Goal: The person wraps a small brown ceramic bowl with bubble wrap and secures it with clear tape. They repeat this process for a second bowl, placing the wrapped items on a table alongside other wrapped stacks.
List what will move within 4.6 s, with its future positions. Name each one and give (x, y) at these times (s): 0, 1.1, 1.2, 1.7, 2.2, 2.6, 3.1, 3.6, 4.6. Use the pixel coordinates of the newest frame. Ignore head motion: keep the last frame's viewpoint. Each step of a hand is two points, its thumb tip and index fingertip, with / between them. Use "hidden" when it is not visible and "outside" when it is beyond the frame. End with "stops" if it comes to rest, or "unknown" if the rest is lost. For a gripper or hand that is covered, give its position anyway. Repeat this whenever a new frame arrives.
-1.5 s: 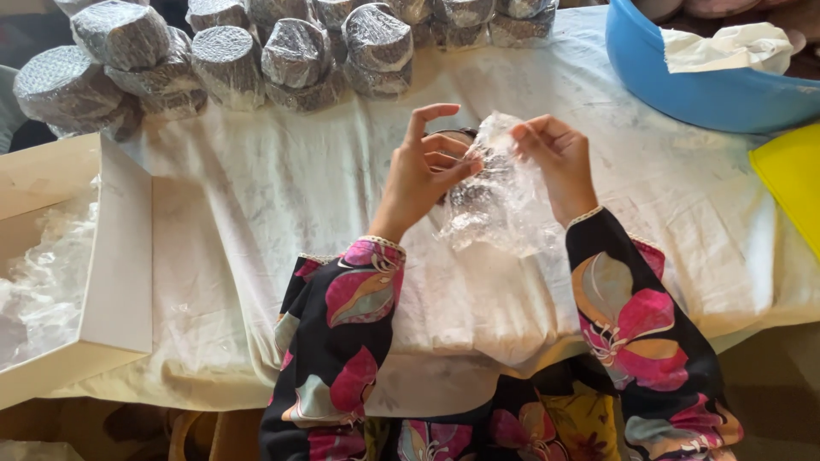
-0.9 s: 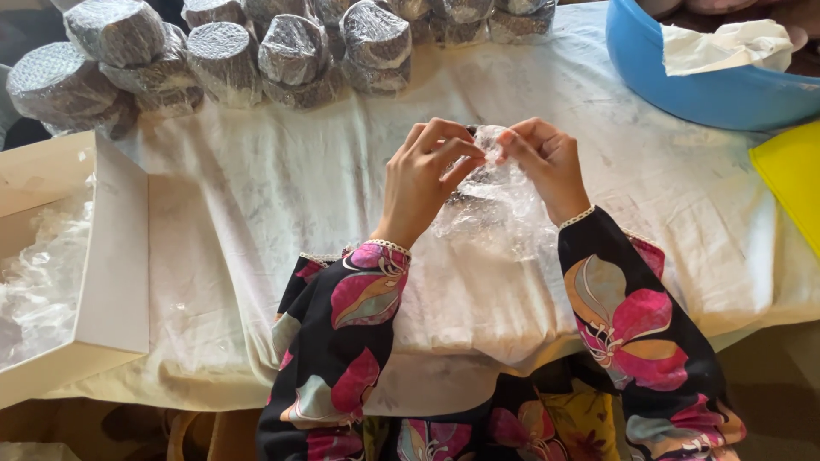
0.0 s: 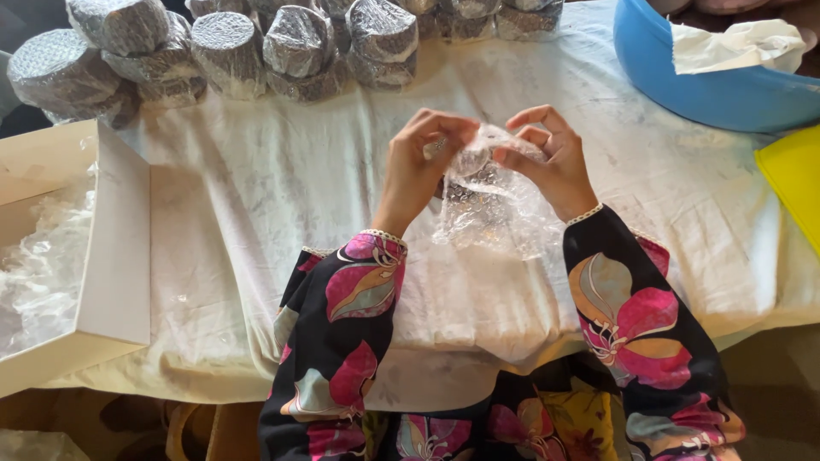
clear bubble wrap sheet: (492, 196) (499, 198) (498, 196) (501, 193) (510, 184) (499, 194) (489, 206) (486, 216) (491, 210)
left hand: (469, 136)/(466, 124) (484, 150)/(479, 127) (480, 144)/(473, 121) (486, 156)/(484, 142) (480, 159)/(480, 146) (488, 160)/(489, 137) (473, 143)/(473, 128) (472, 148)/(481, 135) (478, 144)/(450, 127)
right hand: (499, 153)/(514, 126) (507, 147)/(498, 118) (507, 146)/(506, 118) (520, 128)/(536, 117) (562, 108)/(574, 94) (539, 125)/(544, 99) (506, 144)/(515, 125) (487, 164)/(488, 151) (518, 133)/(519, 130)

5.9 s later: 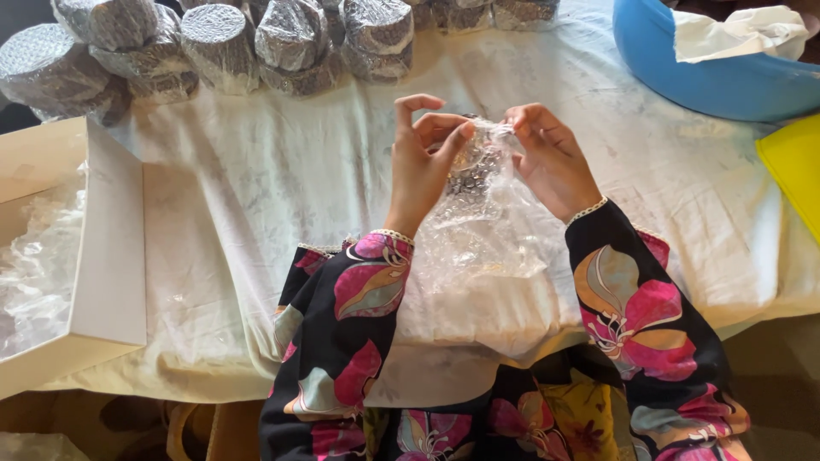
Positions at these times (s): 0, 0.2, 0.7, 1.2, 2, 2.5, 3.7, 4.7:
clear bubble wrap sheet: (484, 207) (479, 208) (478, 204) (473, 200) (478, 216) (468, 207) (475, 206) (461, 221)
left hand: (469, 127)/(440, 105) (457, 122)/(420, 113) (435, 110)/(405, 110) (409, 108)/(382, 115) (475, 133)/(483, 120) (455, 121)/(458, 115) (462, 130)/(453, 117) (339, 88)/(337, 84)
right hand: (524, 126)/(518, 124) (507, 144)/(505, 142) (513, 150)/(513, 150) (507, 147)/(501, 147) (526, 111)/(521, 113) (525, 116)/(500, 100) (494, 133)/(488, 133) (449, 180)/(458, 175)

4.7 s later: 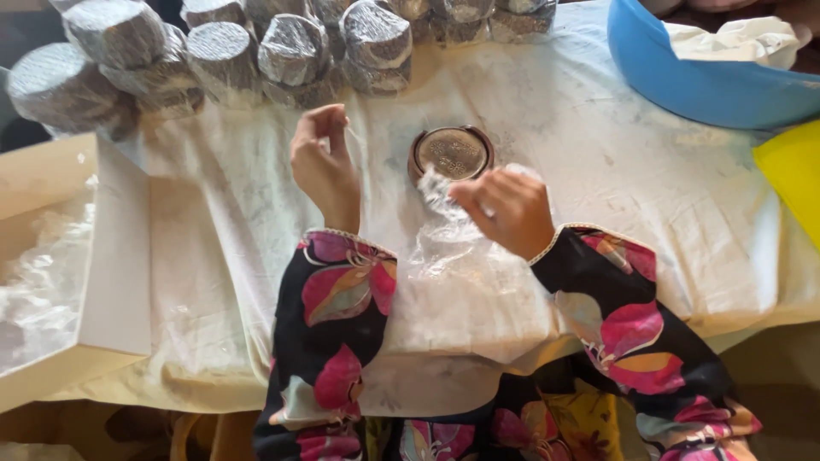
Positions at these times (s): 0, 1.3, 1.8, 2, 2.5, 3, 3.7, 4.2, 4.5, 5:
clear bubble wrap sheet: (464, 237) (465, 239) (468, 239) (467, 241) (466, 244) (467, 234) (448, 179) (461, 173) (464, 193) (471, 198)
left hand: (345, 114)/(343, 110) (3, 204)/outside (33, 215)/(23, 220) (50, 227)/(25, 235) (20, 235)/(6, 193) (192, 186)/(193, 167) (405, 117)/(414, 114) (402, 127)/(409, 122) (373, 118)/(441, 132) (463, 153)/(469, 151)
right hand: (451, 197)/(460, 193) (462, 187)/(469, 186) (462, 189)/(469, 186) (462, 189)/(469, 187) (462, 193)/(468, 190) (484, 172)/(484, 171) (487, 189)/(499, 160) (535, 138)/(543, 119) (536, 146)/(537, 127) (522, 153)/(516, 151)

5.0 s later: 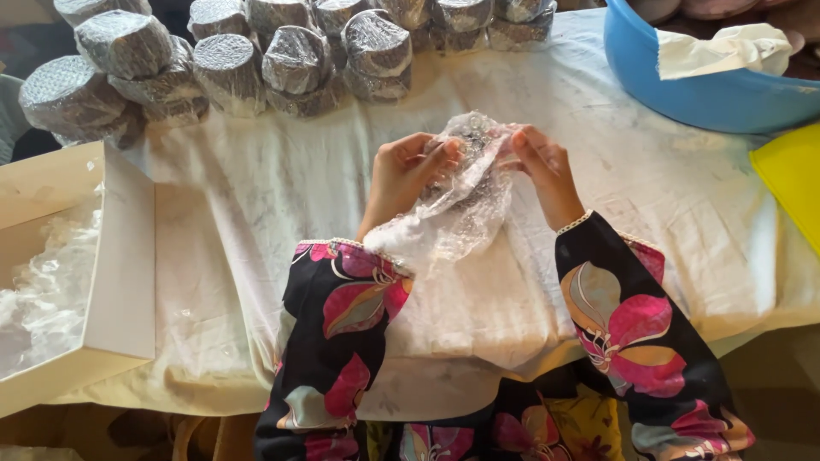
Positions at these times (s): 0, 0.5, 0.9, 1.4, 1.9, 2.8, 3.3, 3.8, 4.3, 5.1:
clear bubble wrap sheet: (459, 192) (490, 208) (486, 214) (480, 213) (447, 195) (417, 162) (438, 166) (478, 197) (497, 189) (496, 201)
left hand: (449, 147)/(456, 145) (454, 151)/(457, 145) (462, 161)/(477, 143) (452, 146)/(458, 137) (395, 123)/(400, 116) (327, 103)/(326, 103) (358, 111)/(355, 112) (443, 141)/(449, 130) (472, 201)/(469, 148) (470, 200)/(468, 179)
right hand: (508, 147)/(503, 144) (494, 155)/(499, 142) (492, 156)/(498, 145) (485, 157)/(493, 155) (481, 172)/(477, 159) (510, 152)/(499, 136) (528, 135)/(534, 120) (484, 165)/(474, 159) (523, 141)/(519, 123) (534, 124)/(528, 128)

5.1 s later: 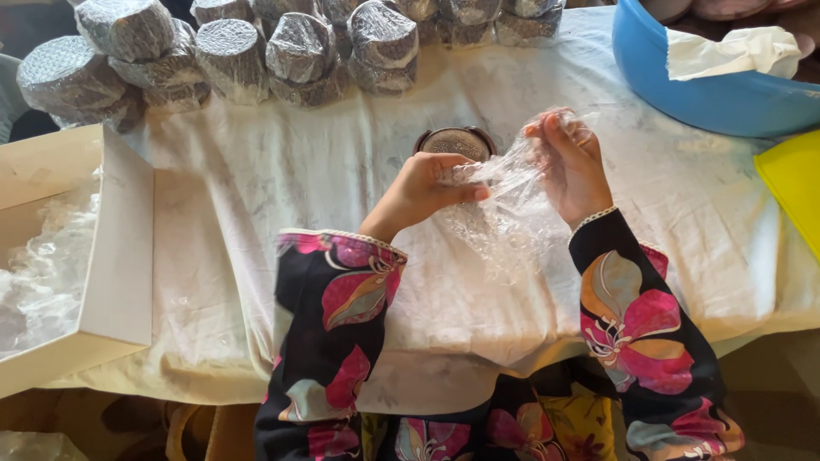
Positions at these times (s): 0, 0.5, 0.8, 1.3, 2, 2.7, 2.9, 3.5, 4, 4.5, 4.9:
clear bubble wrap sheet: (510, 195) (493, 193) (494, 196) (517, 187) (500, 194) (503, 201) (501, 210) stops
left hand: (484, 193)/(481, 172) (460, 146)/(456, 148) (466, 146)/(461, 140) (498, 194)/(488, 135) (454, 154)/(463, 133) (451, 141)/(482, 150) (450, 139)/(482, 159) (484, 180)/(492, 169) (469, 157)/(475, 138) (469, 151)/(470, 134) (489, 159)/(492, 148)
right hand: (553, 118)/(547, 122) (514, 158)/(503, 152) (503, 157)/(503, 154) (555, 119)/(553, 122) (531, 139)/(530, 111) (526, 147)/(527, 115) (516, 148)/(519, 129) (505, 155)/(517, 137) (504, 156)/(512, 136) (490, 161)/(495, 148) (501, 150)/(498, 153)

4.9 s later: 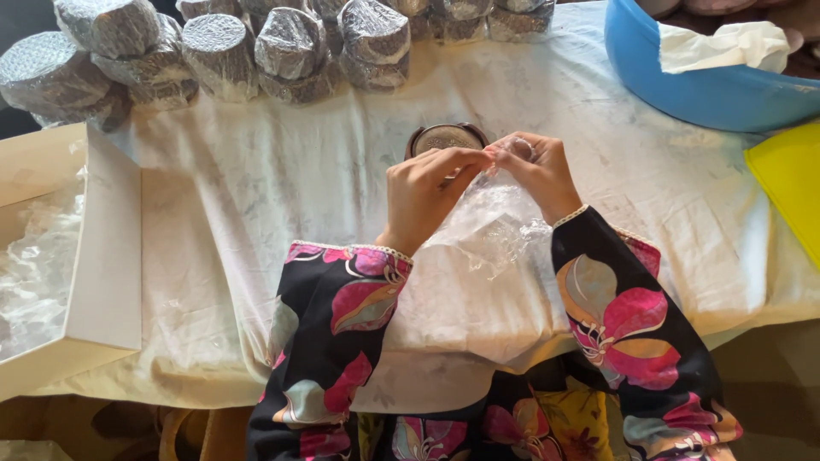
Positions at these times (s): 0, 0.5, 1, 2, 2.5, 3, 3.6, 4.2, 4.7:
clear bubble wrap sheet: (492, 215) (494, 207) (478, 203) (469, 209) (517, 162) (475, 179) (472, 220) (502, 200) (471, 201)
left hand: (479, 160)/(482, 149) (398, 113)/(379, 93) (91, 189)/(38, 166) (153, 166)/(46, 132) (452, 142)/(462, 145) (404, 124)/(412, 121) (449, 160)/(463, 156) (441, 212)/(450, 172) (381, 159)/(376, 140)
right hand: (492, 150)/(489, 154) (510, 143)/(507, 145) (487, 148)/(485, 145) (492, 145)/(487, 146) (585, 114)/(573, 117) (569, 112)/(553, 110) (496, 160)/(493, 138) (573, 105)/(567, 103) (561, 111)/(555, 112)

